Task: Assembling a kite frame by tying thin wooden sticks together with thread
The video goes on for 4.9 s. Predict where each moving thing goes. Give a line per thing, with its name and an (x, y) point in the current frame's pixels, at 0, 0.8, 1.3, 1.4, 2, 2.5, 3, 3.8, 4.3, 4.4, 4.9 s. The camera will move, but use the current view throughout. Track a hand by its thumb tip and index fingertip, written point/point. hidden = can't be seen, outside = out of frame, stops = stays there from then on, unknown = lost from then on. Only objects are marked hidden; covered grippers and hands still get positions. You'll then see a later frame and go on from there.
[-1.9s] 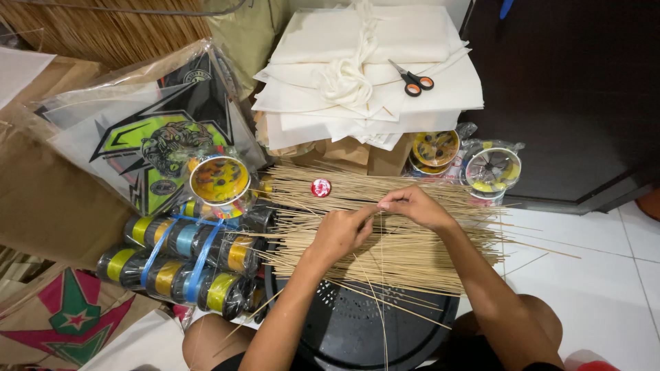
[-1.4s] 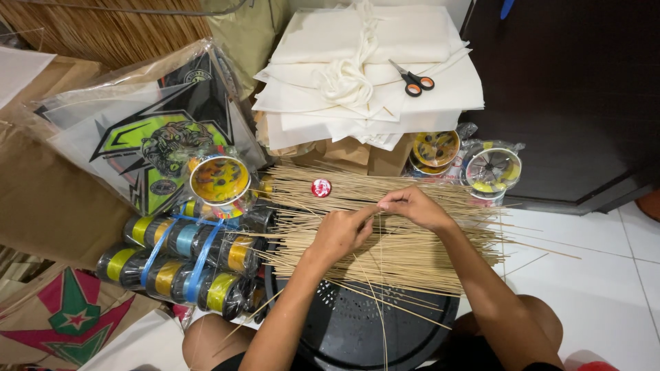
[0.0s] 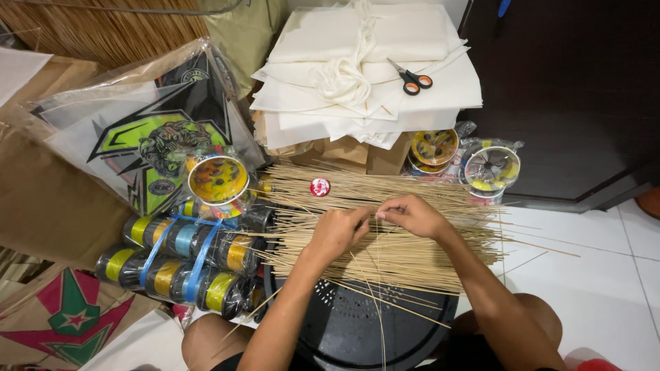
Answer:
thin wooden stick kite frame with thread: (379, 304) (379, 304) (382, 306) (382, 306) (380, 306) (380, 305) (374, 288) (379, 295) (376, 294) (378, 297) (379, 301)
left hand: (366, 223)/(372, 214) (367, 224)/(365, 222) (369, 226)/(374, 220) (368, 226)/(372, 219) (366, 226)/(364, 225) (362, 221)/(370, 216) (337, 203)/(345, 191) (354, 210)/(364, 197) (348, 208)/(357, 196) (347, 211)/(356, 198) (351, 211)/(359, 204)
right hand: (380, 220)/(376, 220) (383, 218)/(379, 220) (378, 207)/(372, 206) (376, 208)/(371, 207) (383, 208)/(381, 211) (378, 216)/(372, 215) (399, 228)/(391, 227) (383, 215)/(381, 188) (362, 219)/(355, 213) (364, 223)/(360, 217) (379, 216)/(373, 214)

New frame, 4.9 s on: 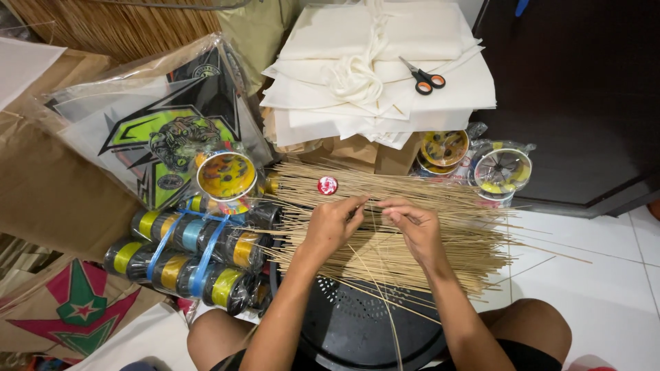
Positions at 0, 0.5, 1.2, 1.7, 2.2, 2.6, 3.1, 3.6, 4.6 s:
right hand: (388, 215)/(382, 213) (394, 199)/(394, 189) (380, 208)/(380, 188) (378, 212)/(376, 192) (378, 212)/(376, 193) (379, 215)/(376, 197) (385, 220)/(379, 211) (395, 223)/(387, 216) (401, 221)/(391, 215)

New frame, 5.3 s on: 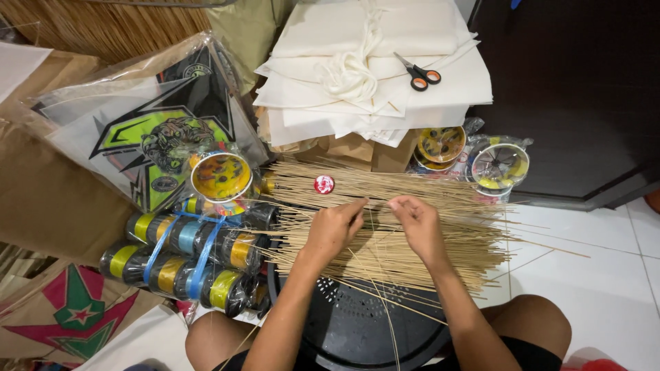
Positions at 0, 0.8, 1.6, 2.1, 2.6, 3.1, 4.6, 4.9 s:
thin wooden stick kite frame with thread: (385, 300) (384, 303) (386, 303) (385, 301) (383, 295) (382, 295) (385, 312) (397, 315)
left hand: (360, 215)/(368, 205) (363, 221)/(370, 210) (365, 216)/(373, 206) (361, 215)/(369, 204) (353, 208)/(360, 196) (351, 207)/(357, 196) (376, 227)/(383, 216) (388, 225)/(395, 217)
right hand: (390, 204)/(385, 198) (395, 199)/(389, 194) (393, 211)/(388, 192) (393, 207)/(388, 200) (393, 216)/(384, 210) (389, 217)/(385, 210) (399, 198)/(397, 193) (371, 208)/(367, 204)

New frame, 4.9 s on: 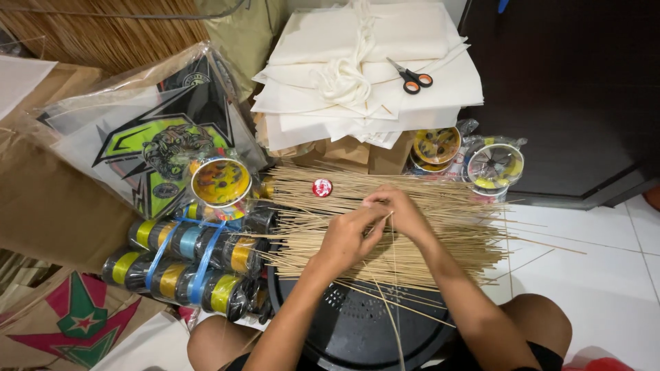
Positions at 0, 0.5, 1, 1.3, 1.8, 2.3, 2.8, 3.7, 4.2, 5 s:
thin wooden stick kite frame with thread: (394, 312) (392, 315) (407, 298) (335, 289) (369, 286) (378, 285) (398, 284) (417, 289) (408, 287) (402, 290)
left hand: (384, 224)/(391, 217) (380, 229)/(386, 223) (375, 225)/(378, 210) (362, 220)/(361, 214) (338, 188)/(344, 176) (402, 208)/(420, 198) (353, 190)/(356, 195) (326, 204)/(324, 209) (329, 205)/(329, 208) (324, 205)/(328, 206)
right hand: (368, 209)/(364, 205) (369, 208)/(366, 193) (380, 204)/(376, 207) (392, 204)/(389, 204) (415, 200)/(412, 200) (417, 202)/(413, 204) (450, 195)/(445, 196) (489, 193)/(486, 198) (477, 178)/(483, 156) (344, 204)/(337, 201)

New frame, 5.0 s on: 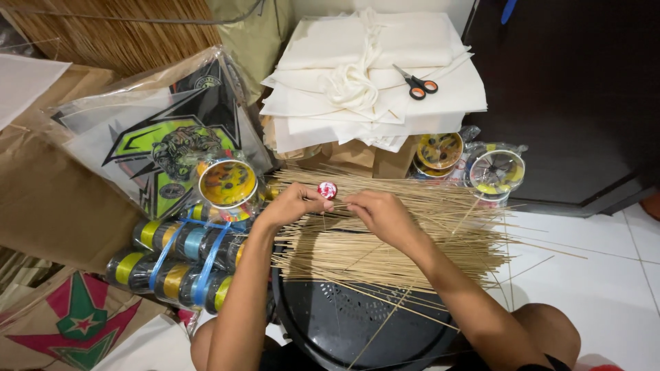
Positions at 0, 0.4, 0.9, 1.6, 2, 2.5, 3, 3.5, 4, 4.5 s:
right hand: (350, 207)/(343, 204) (348, 211)/(339, 206) (346, 211)/(348, 205) (325, 219)/(318, 209) (321, 218)/(319, 211) (330, 211)/(328, 202) (332, 209)/(328, 203) (336, 208)/(333, 203) (341, 225)/(337, 221) (367, 224)/(362, 221)

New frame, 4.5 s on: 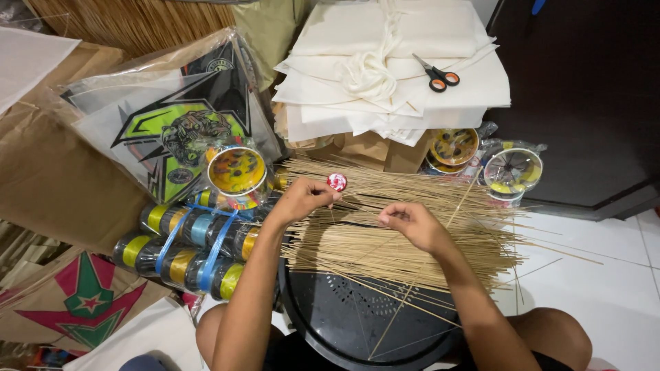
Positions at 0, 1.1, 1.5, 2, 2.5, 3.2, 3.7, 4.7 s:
right hand: (381, 220)/(375, 217) (413, 217)/(417, 218) (403, 180)/(400, 179) (376, 181)/(372, 177) (373, 201)/(367, 195) (376, 193)/(361, 189) (379, 175)/(362, 161) (373, 198)/(372, 197)

